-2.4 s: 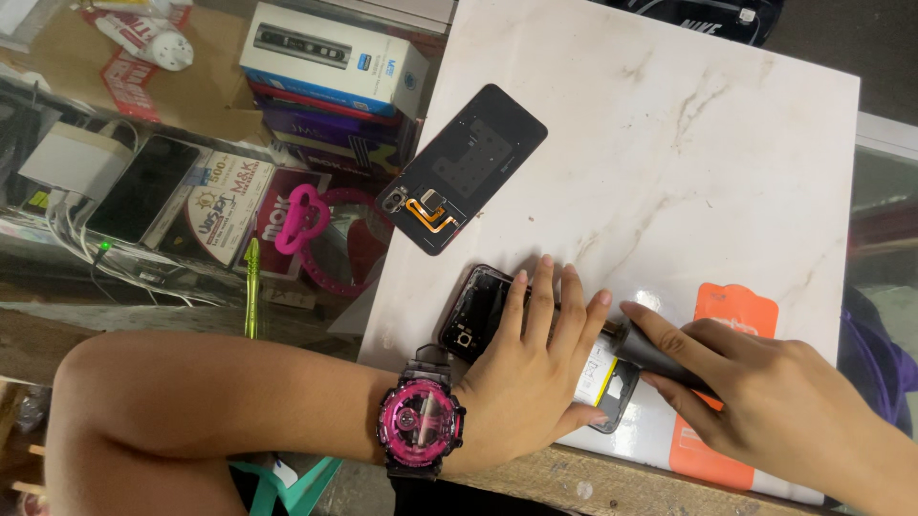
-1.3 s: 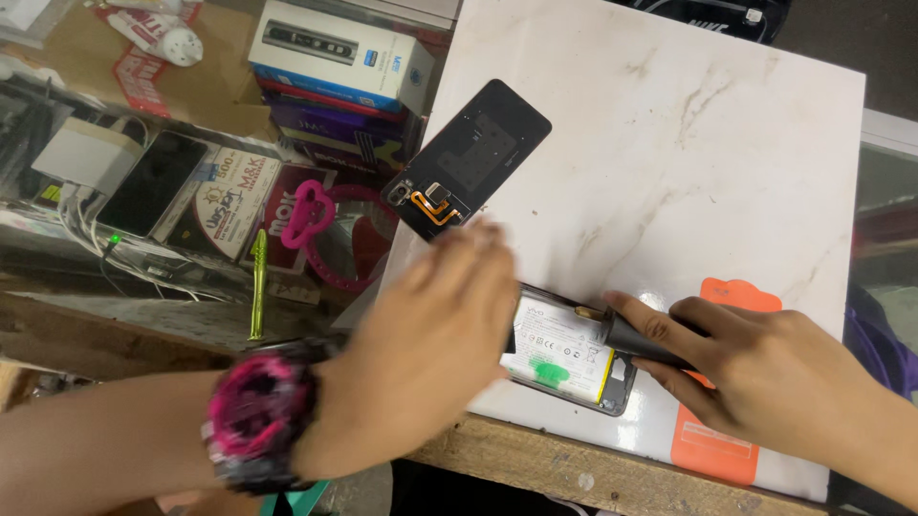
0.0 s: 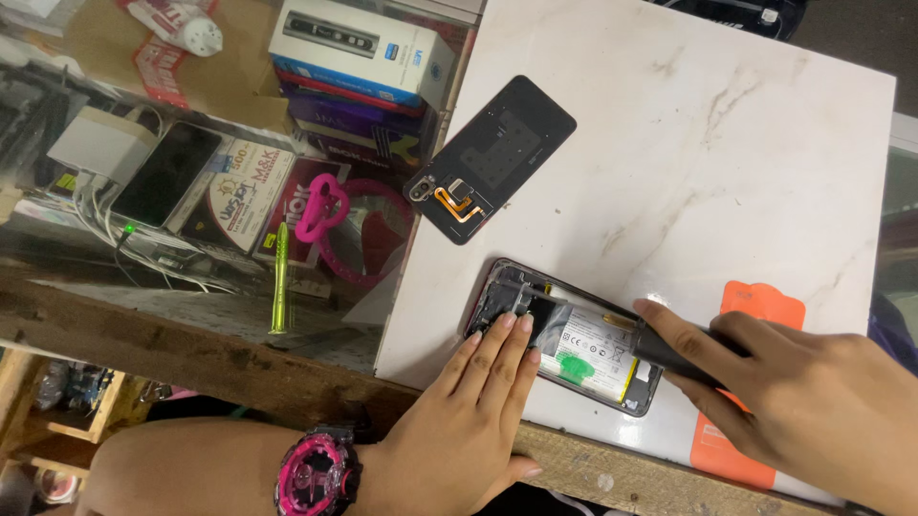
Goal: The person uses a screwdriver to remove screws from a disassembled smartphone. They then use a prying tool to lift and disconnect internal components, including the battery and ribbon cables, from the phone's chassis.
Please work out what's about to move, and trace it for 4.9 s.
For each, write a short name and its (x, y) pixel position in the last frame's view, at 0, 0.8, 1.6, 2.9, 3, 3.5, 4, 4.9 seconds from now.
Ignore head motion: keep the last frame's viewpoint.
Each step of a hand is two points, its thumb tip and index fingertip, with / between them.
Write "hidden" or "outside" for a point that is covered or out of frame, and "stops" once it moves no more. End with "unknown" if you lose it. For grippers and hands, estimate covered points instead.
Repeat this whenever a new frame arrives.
opened smartphone with exposed battery: (562, 338) (564, 350) (564, 350) (562, 359) (562, 361) (558, 361) (552, 367) (556, 341)
dark-handled prying blade: (671, 353) (696, 476) outside hidden hidden hidden hidden hidden
left hand: (538, 479)/(526, 355) (494, 451)/(519, 417) outside/(505, 508) (140, 404)/(138, 389) (139, 394)/(134, 382) (133, 405)/(112, 398) unknown
right hand: (689, 389)/(646, 312) (715, 506)/(685, 428) outside/(651, 488) (492, 302)/(501, 296) (491, 302)/(499, 297) (503, 306)/(495, 287) (491, 312)/(487, 295) (534, 280)/(535, 274)

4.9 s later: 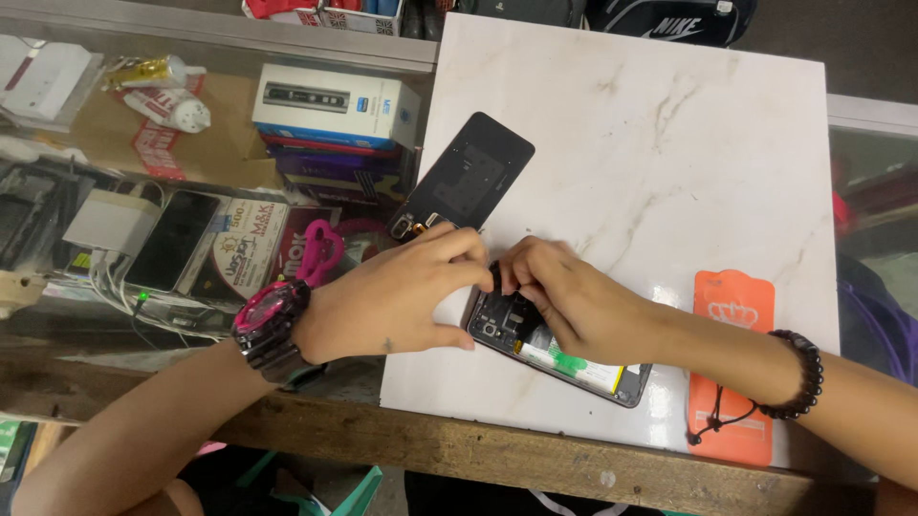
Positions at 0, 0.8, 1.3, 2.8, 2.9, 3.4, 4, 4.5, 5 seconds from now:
left hand: (468, 351)/(482, 294) (483, 321)/(484, 301) (481, 277)/(490, 269) (480, 325)/(473, 321) (479, 312)/(476, 307) (487, 290)/(480, 283) (480, 286)/(485, 273) (482, 293)/(479, 286) (483, 295)/(493, 268)
right hand: (525, 291)/(525, 285) (524, 295)/(519, 272) (522, 289)/(523, 272) (523, 284)/(527, 271) (523, 284)/(527, 271) (523, 285)/(526, 272) (525, 286)/(526, 273) (524, 284)/(535, 266) (519, 277)/(540, 268)

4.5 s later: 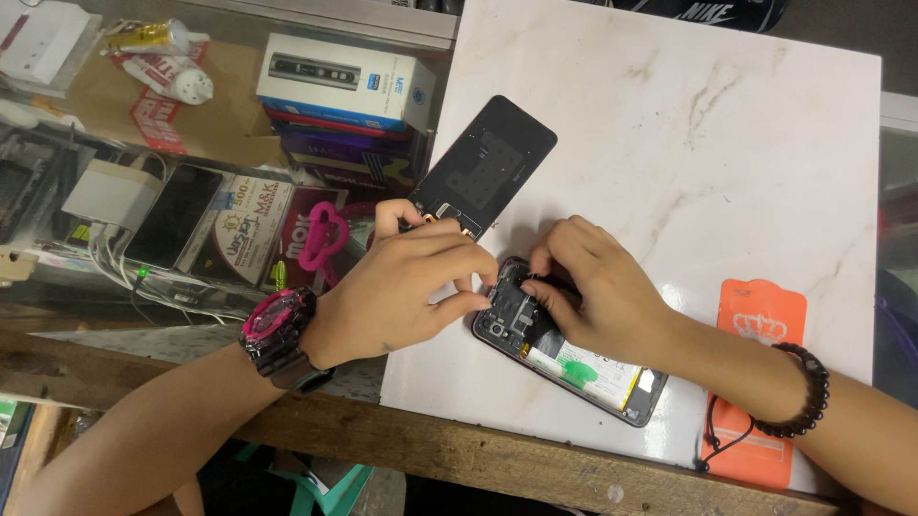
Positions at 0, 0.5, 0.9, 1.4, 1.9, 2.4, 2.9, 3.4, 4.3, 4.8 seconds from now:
left hand: (486, 300)/(484, 292) (488, 301)/(500, 272) (492, 304)/(492, 292) (492, 305)/(495, 282) (504, 290)/(491, 284) (492, 312)/(483, 298) (487, 294)/(490, 288) (492, 293)/(495, 275) (485, 328)/(480, 318) (486, 292)/(483, 295)

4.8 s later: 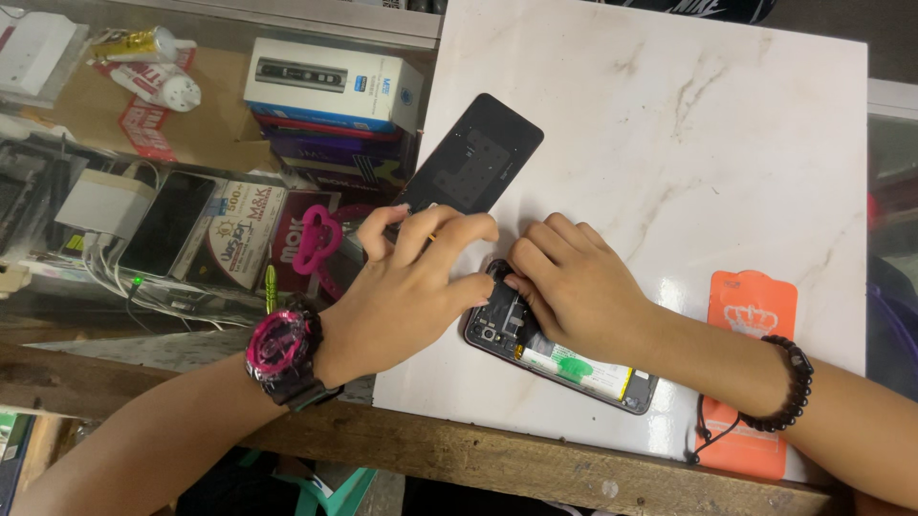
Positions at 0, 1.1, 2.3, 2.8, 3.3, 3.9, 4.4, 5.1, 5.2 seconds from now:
opened smartphone with exposed battery: (561, 351) (560, 354) (560, 352) (567, 345) (567, 343) (584, 328) (579, 330) (795, 198) (799, 206)
green screwdriver: (271, 291) (271, 291) (271, 291) (271, 291) (271, 291) (271, 291) (271, 291) (262, 326) (260, 331)
left hand: (476, 291)/(474, 294) (446, 316)/(459, 315) (461, 296)/(450, 296) (476, 366)/(485, 261) (479, 368)/(486, 254) (408, 294)/(380, 193) (293, 269)/(286, 236) (312, 265)/(300, 244) (322, 273)/(311, 244)
right hand: (512, 284)/(518, 267) (511, 284)/(519, 270) (513, 287)/(507, 269) (500, 292)/(498, 267) (501, 281)/(494, 265) (576, 253)/(554, 238) (627, 409)/(617, 277) (882, 327)/(721, 242) (905, 309)/(731, 238)

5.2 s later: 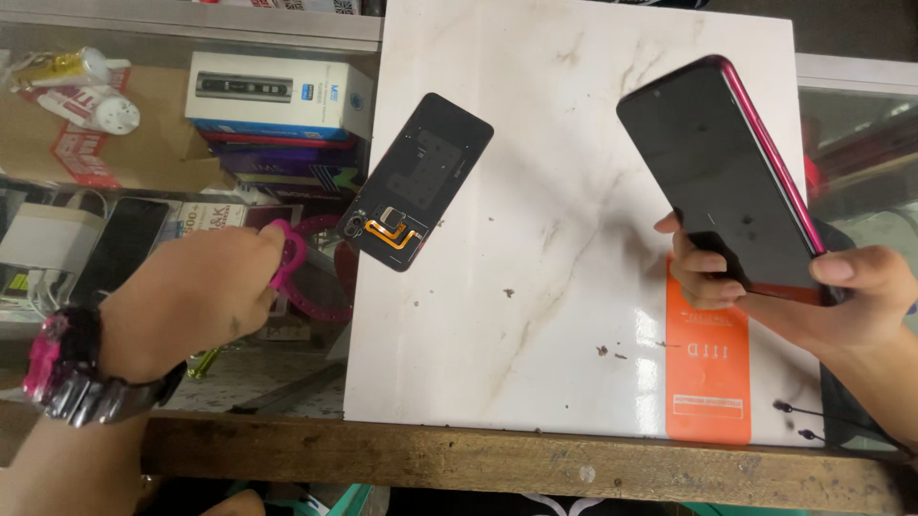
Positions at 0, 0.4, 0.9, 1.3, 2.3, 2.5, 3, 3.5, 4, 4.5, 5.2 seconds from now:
opened smartphone with exposed battery: (729, 183) (749, 168) (727, 197) (745, 196) (549, 325) (536, 331) (546, 331) stops
green screwdriver: (204, 361) (302, 317) (302, 317) (302, 317) (302, 317) (302, 317) (284, 340) (367, 474) (626, 260) (579, 305) (504, 314)
left hand: (276, 292)/(261, 263) (481, 371)/(460, 256) (616, 449)/(615, 323) outside/(815, 480) (463, 372)/(493, 250) (456, 386)/(478, 259) (294, 376)/(256, 352) (435, 442)/(435, 416) (538, 336)/(558, 233) (469, 367)/(486, 265) (471, 373)/(487, 269)
right hand: (828, 274)/(673, 219) (837, 273)/(688, 216) (802, 300)/(677, 231) (801, 312)/(695, 223) (603, 384)/(568, 270) (600, 398)/(567, 274) (678, 290)/(685, 222) (622, 390)/(604, 295) (711, 242)/(686, 255) (609, 295)/(623, 260) (503, 326)/(506, 283)

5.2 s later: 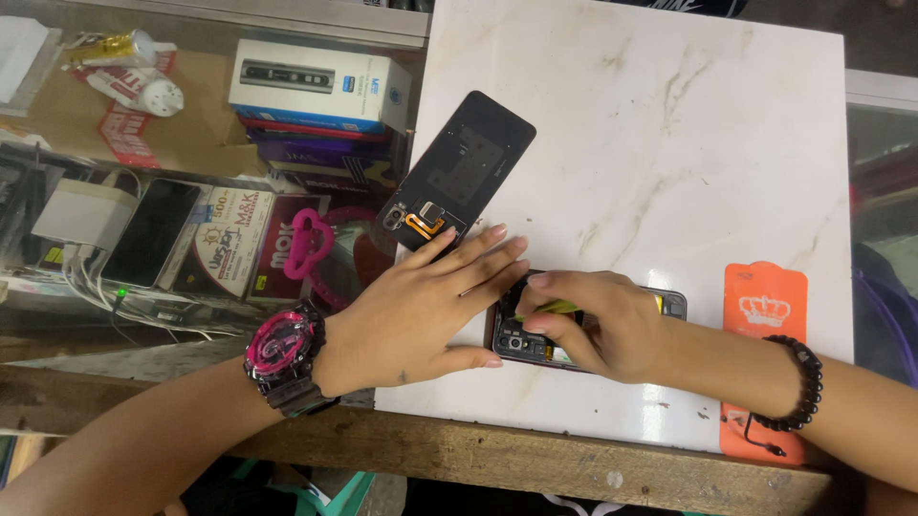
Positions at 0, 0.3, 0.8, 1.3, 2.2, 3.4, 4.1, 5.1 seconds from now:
opened smartphone with exposed battery: (552, 344) (552, 344) (538, 355) (536, 351) (538, 350) (536, 350) (552, 304) (558, 290)
left hand: (497, 367)/(520, 265) (497, 369)/(519, 268) (481, 323)/(512, 263) (496, 326)/(526, 248) (496, 317)/(531, 239) (511, 329)/(525, 243) (502, 331)/(524, 252) (519, 330)/(517, 258)
right hand: (534, 323)/(542, 279) (518, 329)/(521, 282) (500, 345)/(492, 302) (508, 328)/(479, 306) (522, 327)/(477, 324) (535, 325)/(475, 326) (525, 331)/(478, 349) (514, 343)/(479, 335)

